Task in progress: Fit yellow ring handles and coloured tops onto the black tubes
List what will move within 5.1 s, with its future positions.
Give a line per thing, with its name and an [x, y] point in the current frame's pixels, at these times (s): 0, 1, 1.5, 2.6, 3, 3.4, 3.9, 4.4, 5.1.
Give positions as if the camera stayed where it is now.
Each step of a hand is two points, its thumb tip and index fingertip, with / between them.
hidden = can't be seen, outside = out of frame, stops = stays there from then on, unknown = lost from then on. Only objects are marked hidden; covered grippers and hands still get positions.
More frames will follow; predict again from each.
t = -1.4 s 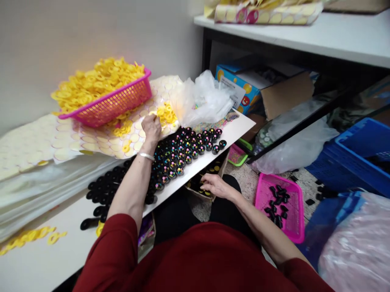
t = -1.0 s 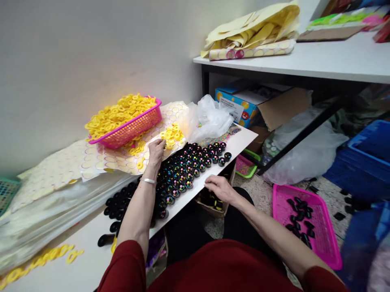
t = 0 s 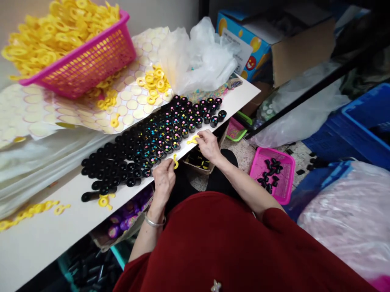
yellow ring handle: [194, 140] [170, 146] [170, 147] [182, 147] [183, 143] [180, 143] [183, 143] stops
yellow ring handle: [175, 162] [167, 162] stops
small needle-tip glue bottle: hidden hidden hidden [174, 151] [173, 144] [172, 142] hidden hidden hidden
left hand: [173, 162]/[176, 162] [168, 164]/[167, 159] [173, 163]/[175, 159] [186, 155]/[177, 146] [186, 150]/[179, 143] [185, 150]/[185, 149] [179, 142]/[186, 150] [182, 140]/[186, 150] [183, 140]/[184, 150]
right hand: [196, 137]/[195, 136] [171, 148]/[167, 142] [173, 149]/[170, 146] [182, 153]/[181, 145] [183, 148]/[181, 141] [181, 147]/[178, 141] [184, 145]/[181, 145] [185, 137]/[181, 141] [184, 136]/[185, 144]

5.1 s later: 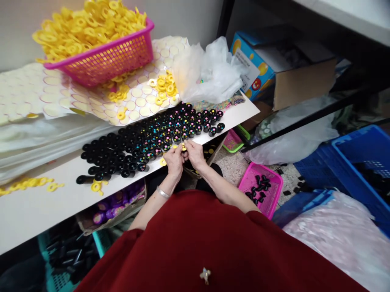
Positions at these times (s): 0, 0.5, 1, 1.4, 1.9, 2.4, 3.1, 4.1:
yellow ring handle: [183, 147] [183, 149] [183, 146] [193, 159] [199, 168] [211, 182] [210, 184] [208, 178]
black tube: hidden hidden hidden [190, 165] [195, 164] [207, 176] [205, 179] hidden

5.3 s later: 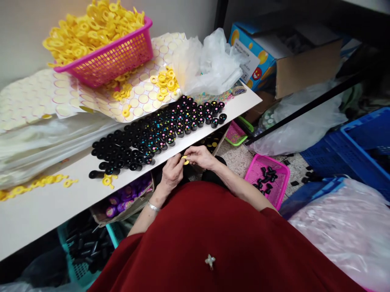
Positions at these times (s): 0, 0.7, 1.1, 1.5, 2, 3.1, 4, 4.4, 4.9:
yellow ring handle: [186, 160] [189, 143] [184, 141] [183, 139] [188, 138] stops
black tube: hidden [177, 144] [177, 143] [174, 142] [172, 143] [176, 152] [170, 158] stops
left hand: [180, 163]/[182, 157] [183, 144]/[176, 141] [175, 147]/[174, 141] [176, 146]/[175, 143] [176, 149]/[171, 144] [181, 154]/[176, 148] [175, 158]/[170, 154] stops
right hand: [185, 157]/[184, 156] [192, 143]/[192, 141] [187, 141]/[188, 139] [186, 139]/[187, 138] [186, 138]/[187, 140] [177, 156]/[176, 149] [177, 146]/[174, 146] [171, 150]/[170, 152] [175, 144]/[174, 143]

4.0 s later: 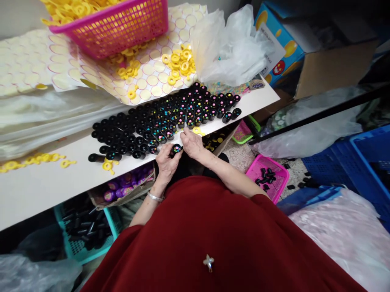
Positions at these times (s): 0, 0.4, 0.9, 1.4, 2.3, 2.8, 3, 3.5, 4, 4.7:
yellow ring handle: [197, 131] [197, 131] [197, 131] [197, 131] [196, 130] [195, 130] [195, 132] [187, 135] [191, 134] [190, 134]
black tube: [176, 149] [176, 148] [175, 149] [174, 149] [173, 150] [185, 138] [186, 137] [185, 140] [186, 140] [189, 140]
left hand: [181, 149]/[176, 145] [181, 149]/[177, 145] [181, 149]/[176, 146] [180, 149]/[175, 147] [180, 149]/[174, 146] [191, 139]/[187, 137] [190, 138]/[188, 136] [185, 140]/[187, 135] [186, 131]/[188, 131] [187, 129]/[189, 133]
right hand: [184, 137]/[180, 137] [178, 141]/[176, 143] [182, 135]/[180, 133] [176, 134]/[175, 136] [187, 133]/[184, 133] [193, 130]/[197, 131] [191, 132]/[194, 130] [185, 137]/[187, 135] [185, 135]/[186, 132] [187, 126]/[187, 133]

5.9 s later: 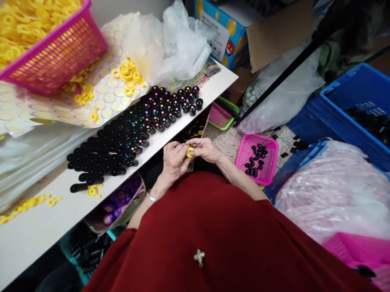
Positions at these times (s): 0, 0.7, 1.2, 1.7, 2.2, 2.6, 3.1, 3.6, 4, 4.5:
yellow ring handle: [190, 152] [192, 157] [185, 159] [182, 145] hidden hidden hidden hidden hidden hidden
yellow ring handle: hidden hidden hidden hidden hidden hidden hidden [156, 131] [162, 146] [162, 136]
black tube: hidden hidden hidden hidden [147, 143] [160, 138] [158, 135] stops
left hand: [193, 154]/[192, 148] [194, 162]/[193, 162] [189, 162]/[188, 161] [151, 144]/[142, 141] [150, 143]/[144, 140] [161, 140]/[159, 133] [162, 137]/[156, 131] [156, 142]/[151, 138] [158, 143]/[157, 143] [152, 140]/[152, 139]
right hand: [189, 153]/[184, 145] [189, 165]/[184, 157] [181, 164]/[178, 158] [178, 149]/[179, 141] [174, 136]/[176, 137] [139, 87]/[139, 85] [144, 83]/[143, 84] [166, 132]/[165, 136] [160, 152]/[161, 145] [159, 139]/[158, 135]

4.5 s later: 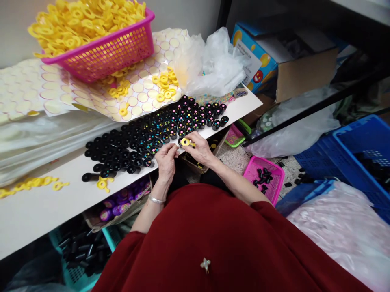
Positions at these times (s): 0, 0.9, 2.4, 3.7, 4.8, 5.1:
yellow ring handle: [186, 143] [182, 143] [183, 139] [183, 146] [211, 175] [215, 176]
left hand: [177, 145]/[176, 144] [180, 138]/[181, 138] [182, 136]/[180, 138] [181, 139]/[184, 140] [214, 181]/[211, 173] [216, 181]/[215, 173]
right hand: [184, 145]/[183, 142] [182, 138]/[181, 139] [178, 140]/[182, 140] [181, 134]/[184, 142] [214, 182]/[203, 166] [216, 185]/[205, 169]

